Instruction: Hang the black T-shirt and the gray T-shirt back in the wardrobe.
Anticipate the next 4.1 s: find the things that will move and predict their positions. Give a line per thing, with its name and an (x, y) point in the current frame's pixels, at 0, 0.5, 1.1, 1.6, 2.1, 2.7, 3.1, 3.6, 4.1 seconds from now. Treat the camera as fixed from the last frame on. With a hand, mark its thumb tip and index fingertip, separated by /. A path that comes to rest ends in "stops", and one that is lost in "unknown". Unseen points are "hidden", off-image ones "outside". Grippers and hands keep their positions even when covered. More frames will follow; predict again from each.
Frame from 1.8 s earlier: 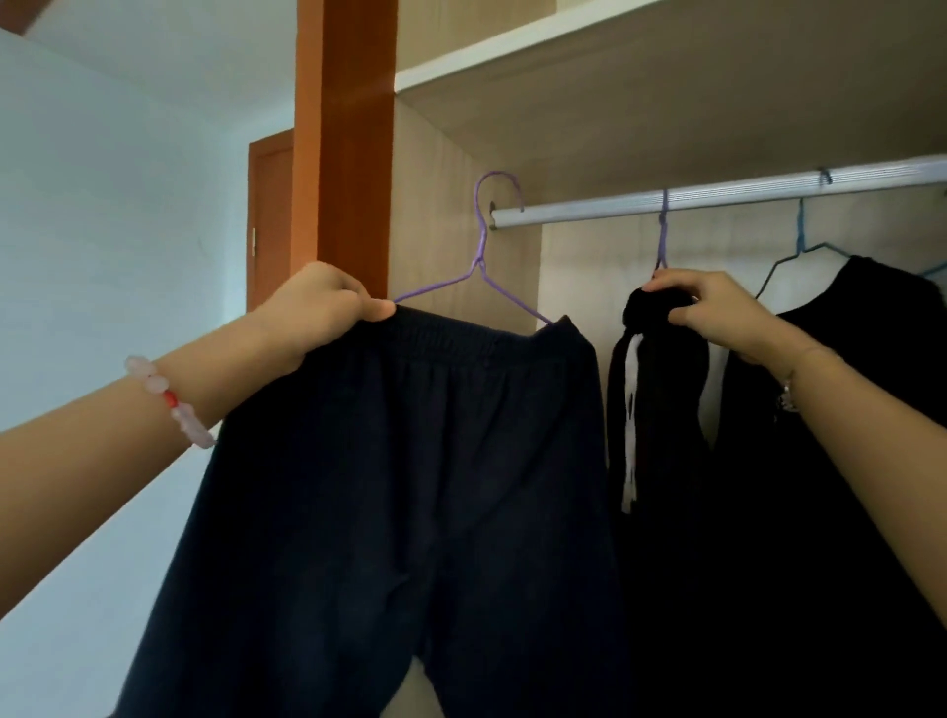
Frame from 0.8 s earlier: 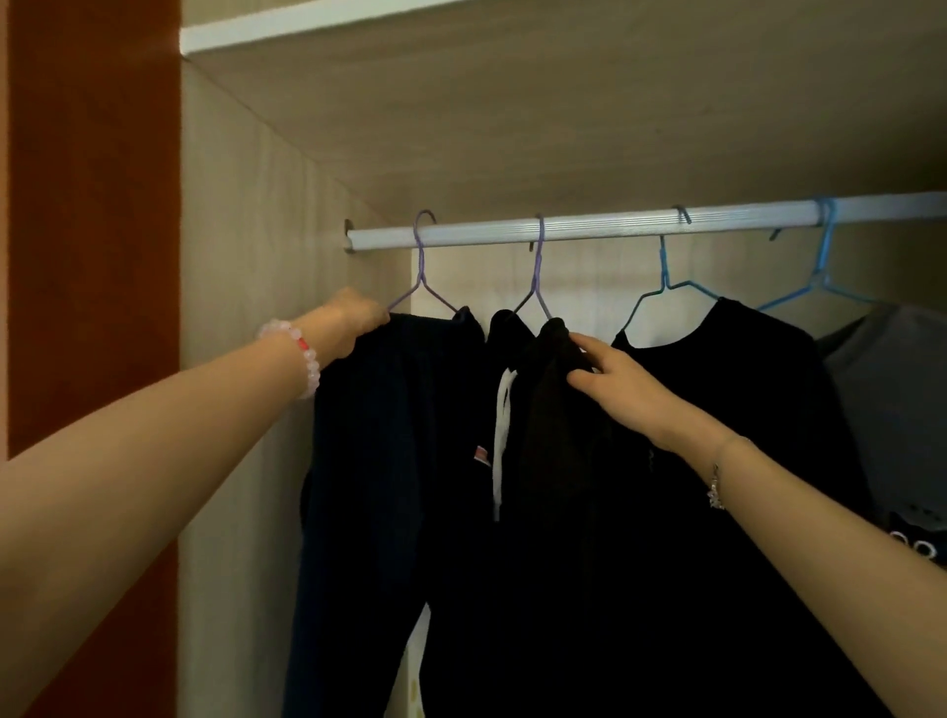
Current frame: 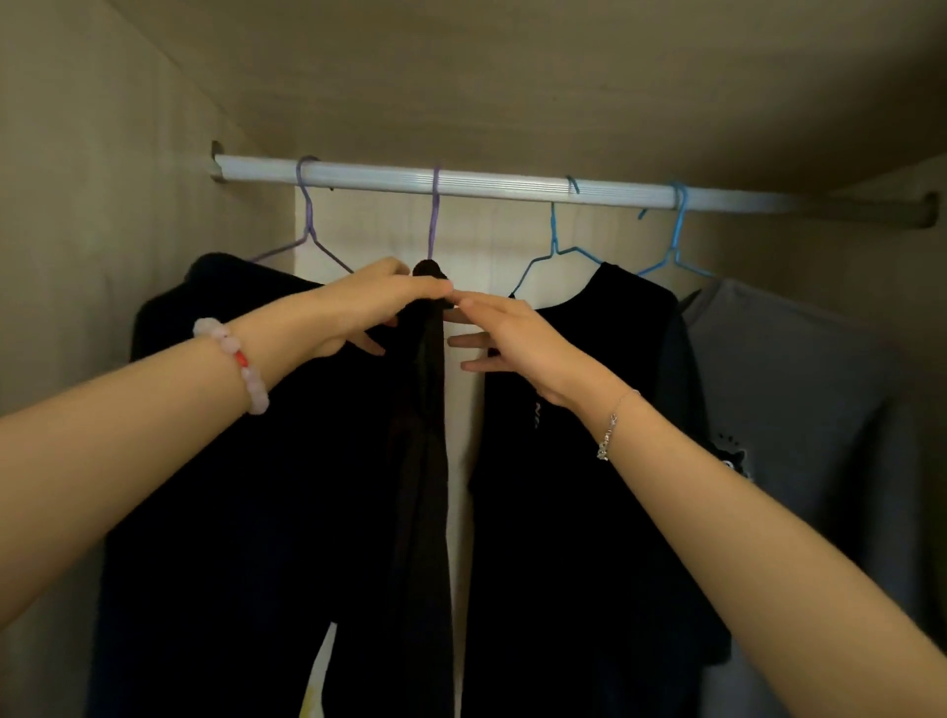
black drawstring pants on purple hanger: (410, 503) (420, 491) (385, 478) (325, 566) (325, 566) (325, 566) (325, 566) (374, 521) (382, 485)
black Li-Ning T-shirt on blue hanger: (584, 496) (584, 490) (559, 477) (665, 551) (668, 561) (499, 554) (507, 567) (599, 511) (566, 483)
left hand: (450, 280)/(422, 279) (438, 312)/(436, 293) (396, 301)/(389, 265) (492, 378)/(505, 322) (452, 382)/(449, 409) (397, 310)/(386, 345) (479, 361)/(470, 356) (390, 305)/(384, 265) (394, 308)/(395, 260)
right hand: (456, 303)/(438, 291) (633, 301)/(635, 320) (602, 274)/(600, 295) (742, 323)/(730, 349) (823, 317)/(797, 329) (450, 300)/(450, 379) (467, 350)/(465, 354) (628, 240)/(617, 248) (596, 268)/(596, 293)

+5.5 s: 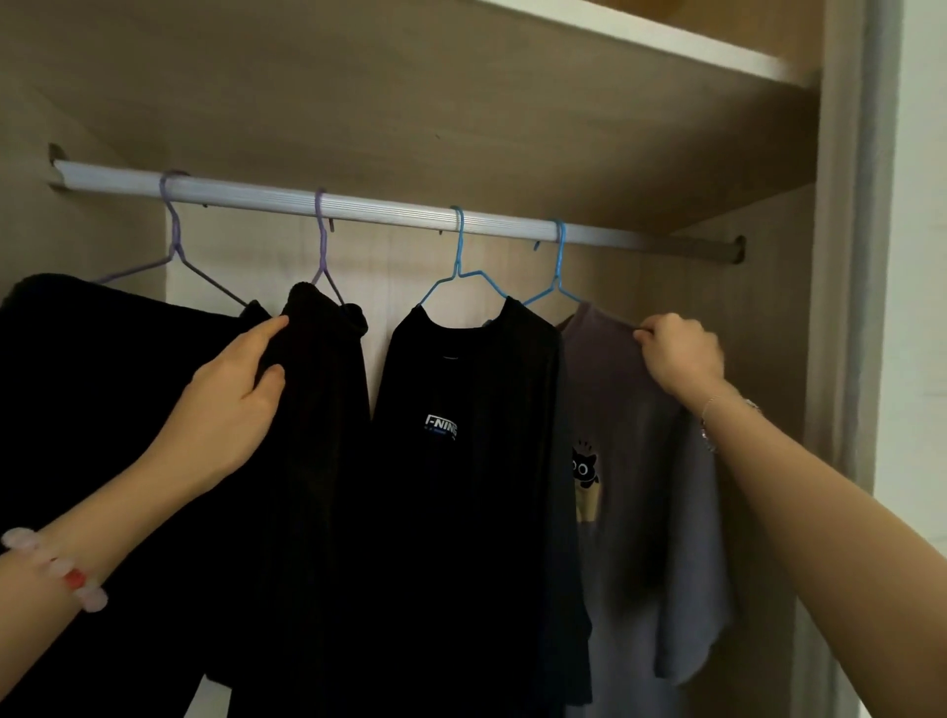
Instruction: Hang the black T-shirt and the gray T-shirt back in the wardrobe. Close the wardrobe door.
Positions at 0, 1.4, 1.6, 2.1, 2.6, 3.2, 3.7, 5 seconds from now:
black drawstring pants on purple hanger: (308, 511) (306, 563) (306, 577) (309, 637) (447, 674) (447, 674) (447, 674) hidden
gray cat-print T-shirt on blue hanger: (636, 503) (651, 558) (659, 562) (625, 574) (632, 572) (632, 572) (632, 572) hidden
white sliding wardrobe door: (906, 370) (906, 370) (906, 370) (906, 370) (906, 370) outside outside outside
left hand: (287, 357)/(293, 305) (310, 386)/(293, 315) (318, 421)/(301, 342) outside/(289, 654) outside outside outside outside
right hand: (640, 327)/(639, 332) (672, 385)/(673, 375) (675, 408)/(672, 391) (661, 608)/(665, 582) (841, 712)/(817, 661) (907, 673)/(919, 596) (901, 692)/(886, 608) outside

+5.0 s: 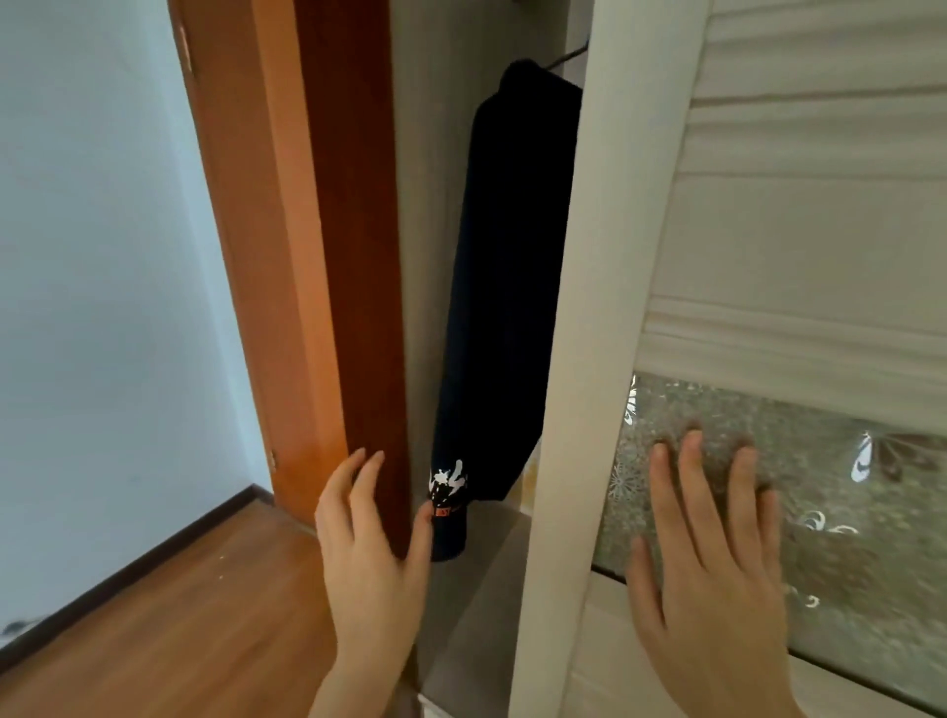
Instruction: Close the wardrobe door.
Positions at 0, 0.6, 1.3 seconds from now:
white sliding wardrobe door: (755, 385) (533, 336) (492, 321)
left hand: (435, 503)/(387, 453) (388, 456)/(326, 402) (386, 461)/(334, 406)
right hand: (647, 521)/(669, 443) (452, 468)/(460, 398) (396, 467)/(403, 395)

